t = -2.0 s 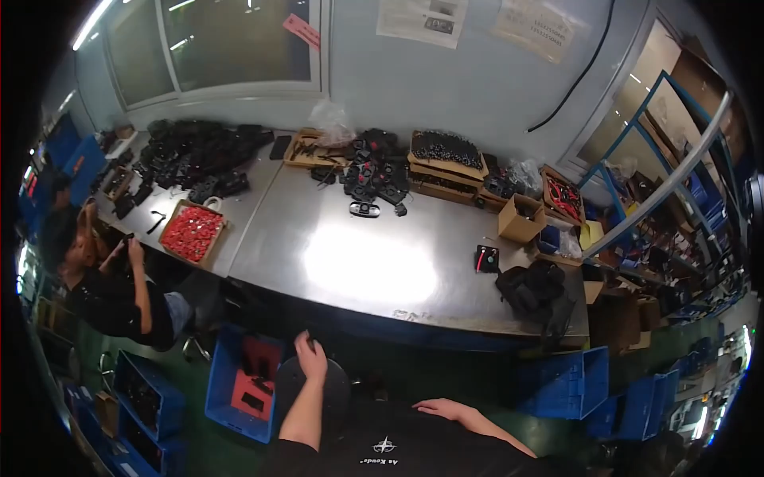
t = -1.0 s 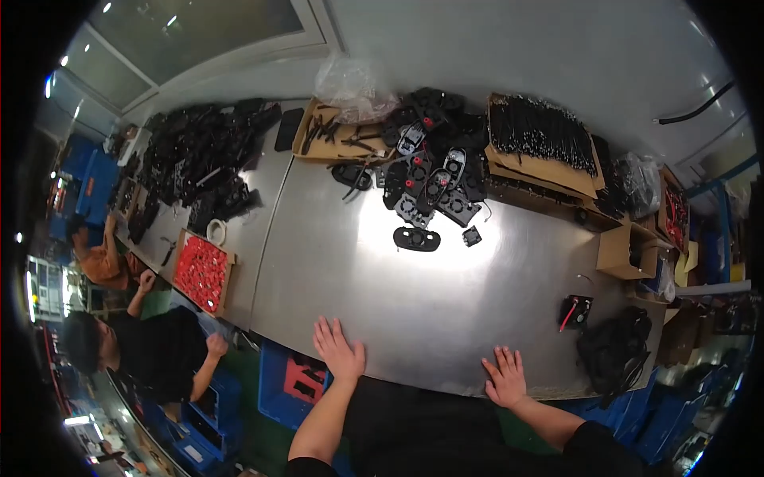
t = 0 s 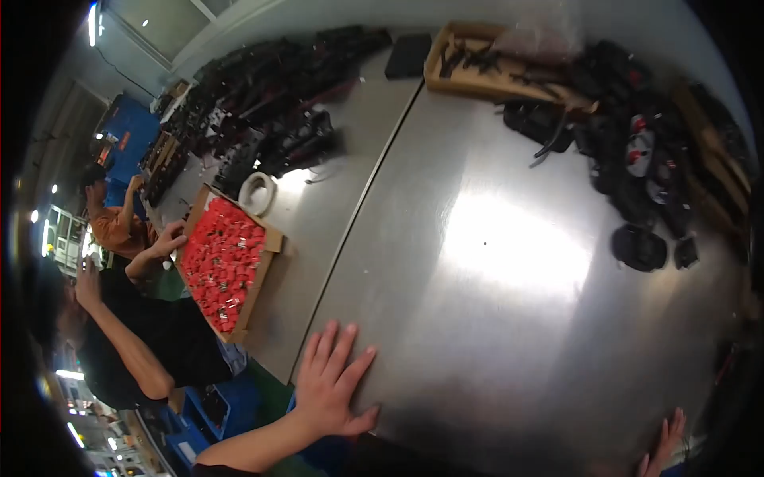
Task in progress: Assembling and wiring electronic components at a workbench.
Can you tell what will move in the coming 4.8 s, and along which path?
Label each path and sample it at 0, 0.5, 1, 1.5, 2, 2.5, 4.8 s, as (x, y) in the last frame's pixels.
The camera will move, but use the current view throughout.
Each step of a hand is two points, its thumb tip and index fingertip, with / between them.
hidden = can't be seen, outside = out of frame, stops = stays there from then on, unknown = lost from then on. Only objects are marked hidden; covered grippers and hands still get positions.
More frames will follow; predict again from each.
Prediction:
left hand: (382, 402)/(372, 348) (422, 423)/(423, 411) (418, 447)/(423, 444) (414, 456)/(419, 449) (455, 423)/(460, 405) (408, 330)/(415, 311) (267, 278)/(256, 280)
right hand: (651, 452)/(668, 425) (625, 473)/(664, 446) unknown

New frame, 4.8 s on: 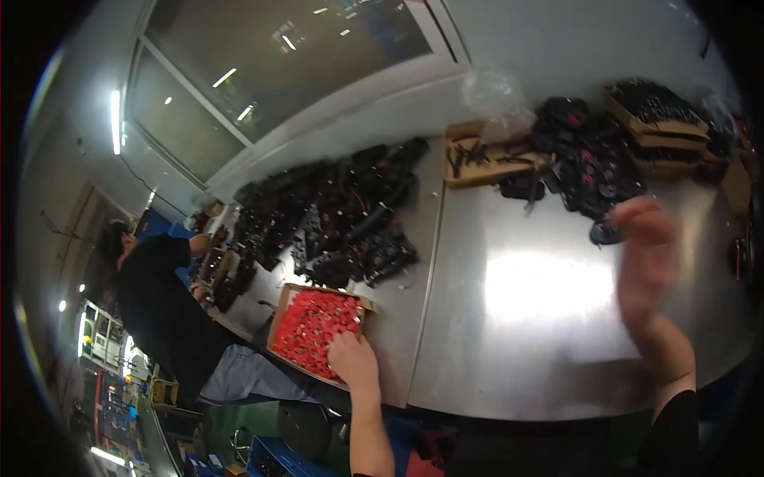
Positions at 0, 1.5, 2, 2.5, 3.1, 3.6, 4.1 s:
black dual-fan housing with red wires: hidden (503, 250) (547, 302) (550, 266) (547, 270) (551, 257) (536, 244)
left hand: (359, 337)/(350, 340) (477, 239)/(505, 233) (518, 270)/(539, 277) (504, 267)/(525, 270) (499, 262)/(512, 271) (531, 262)/(524, 257) (502, 233)/(515, 237)
right hand: (622, 282)/(613, 262) (562, 272)/(549, 248) (562, 267)/(550, 282) (584, 239)/(564, 262) (581, 249)/(562, 262) (576, 259)/(574, 260) (389, 325)/(377, 321)

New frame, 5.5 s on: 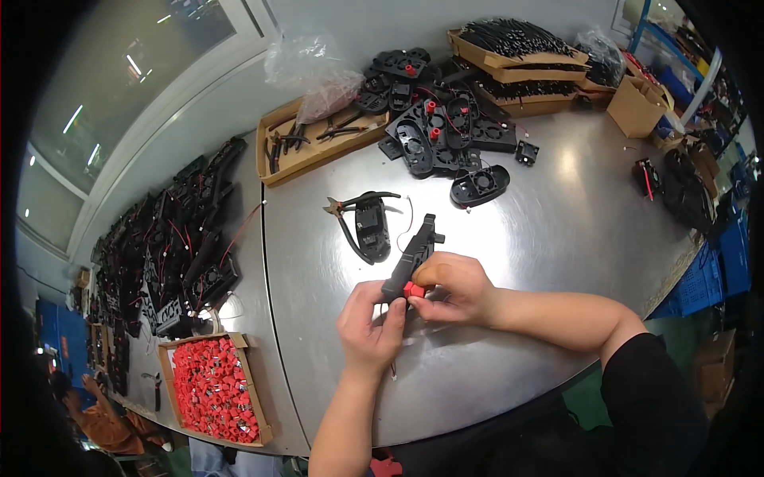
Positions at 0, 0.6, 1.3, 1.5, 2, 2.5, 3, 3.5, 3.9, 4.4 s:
black dual-fan housing with red wires: (411, 259) (401, 263) (436, 246) (440, 244) (442, 217) (448, 243) (435, 253) (432, 259) (437, 258) (446, 260)
small red connector: (413, 290) hidden hidden hidden hidden hidden hidden hidden (454, 293) (462, 290)
small red connector: hidden hidden hidden hidden hidden hidden (442, 248) (468, 276) (467, 285) (473, 268)
left hand: (401, 295)/(393, 287) (424, 299)/(402, 284) (462, 297)/(461, 286) (465, 298)/(459, 282) (485, 274)/(486, 252) (479, 306)/(474, 275) (467, 319)/(456, 287) (444, 312)/(446, 294) (454, 313)/(436, 268) (465, 303)/(456, 266)
right hand: (413, 302)/(418, 285) (421, 299)/(416, 280) (476, 267)/(462, 259) (478, 266)/(465, 262) (292, 310)/(270, 312) (191, 360)/(182, 356) (448, 259)/(449, 252) (477, 271)/(475, 261) (475, 289)/(474, 275) (481, 274)/(480, 265)

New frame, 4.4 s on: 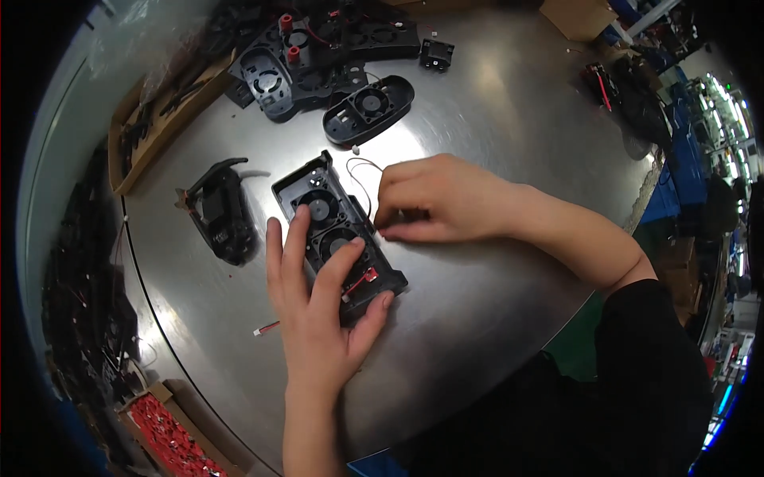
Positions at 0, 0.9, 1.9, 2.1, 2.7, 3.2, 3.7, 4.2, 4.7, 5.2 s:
black dual-fan housing with red wires: (335, 236) (338, 219) (354, 191) stops
small red connector: (370, 275) hidden (385, 228) (387, 230) (382, 236) (380, 238) (380, 236) (381, 235) (383, 236) (383, 242)
small red connector: (382, 233) (387, 252) (409, 194) (413, 193) (404, 193) (401, 190) (417, 194) (413, 192) (409, 199) (398, 219)
left hand: (380, 289)/(352, 245) (373, 284)/(360, 235) (379, 257)/(365, 213) (381, 257)/(365, 213) (378, 264)/(361, 218) (378, 266)/(359, 223) (381, 265)/(359, 222) (378, 264)/(359, 221) (379, 264)/(362, 218) (358, 244)/(361, 226)
right hand: (394, 240)/(391, 226) (399, 261)/(394, 244) (412, 199)/(409, 197) (413, 190)/(410, 194) (405, 184)/(398, 198) (403, 182)/(399, 196) (412, 185)/(411, 196) (409, 184)/(408, 194) (404, 189)/(402, 200) (410, 244)/(399, 236)

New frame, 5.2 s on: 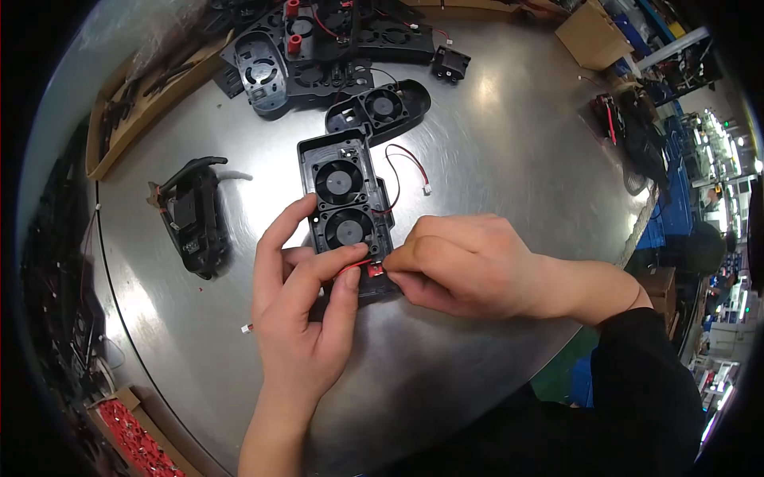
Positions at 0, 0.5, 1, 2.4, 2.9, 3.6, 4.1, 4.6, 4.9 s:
black dual-fan housing with red wires: (349, 215) (354, 215) (354, 217) (303, 210) (356, 228) (343, 216) stops
small red connector: (375, 270) hidden hidden hidden (393, 295) (377, 277) (384, 280) stops
small red connector: (393, 244) (377, 267) (379, 274) (386, 277) hidden hidden hidden hidden hidden
left hand: (346, 269)/(352, 249) (355, 270)/(361, 247) (357, 271)/(360, 249) (386, 304)/(288, 258) (414, 318)/(359, 277) (402, 303)/(337, 264) (421, 313)/(341, 272) (425, 318)/(338, 267) (425, 313)/(337, 260)
right hand: (404, 273)/(394, 266) (399, 277)/(394, 268) (399, 285)/(395, 274) (390, 288)/(391, 262) (399, 287)/(394, 267) (400, 281)/(392, 262) (406, 279)/(389, 262) stops

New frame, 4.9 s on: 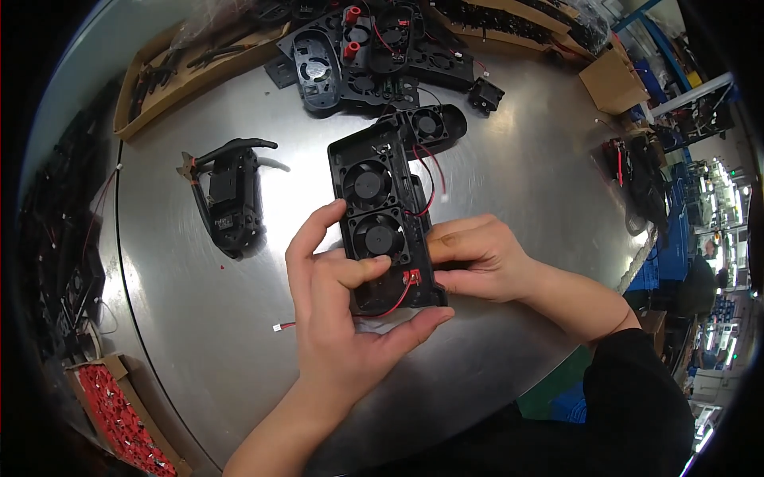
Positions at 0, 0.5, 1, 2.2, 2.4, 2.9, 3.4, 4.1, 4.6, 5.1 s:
black dual-fan housing with red wires: (382, 218) (392, 209) (397, 226) (326, 218) (327, 216) (337, 217) (325, 214) (327, 216) (333, 218) (334, 225)
small red connector: (412, 277) (407, 275) hidden hidden hidden (358, 266) (362, 268) (366, 271) (373, 274) (372, 278)
left hand: (442, 317)/(371, 257) (434, 312)/(389, 255) (411, 296)/(404, 265) (345, 273)/(356, 262) (346, 272)/(359, 263) (358, 287)/(356, 253) (340, 266)/(356, 250) (337, 298)/(358, 268) (372, 313)/(368, 278) (363, 301)/(352, 279)
right hand: (427, 282)/(407, 263) (421, 280)/(410, 263) (408, 299)/(396, 284) (422, 260)/(407, 239) (416, 268)/(398, 249) (394, 290)/(384, 264) (390, 296)/(382, 281) (395, 299)/(387, 286) (399, 301)/(392, 291) (403, 299)/(394, 294)

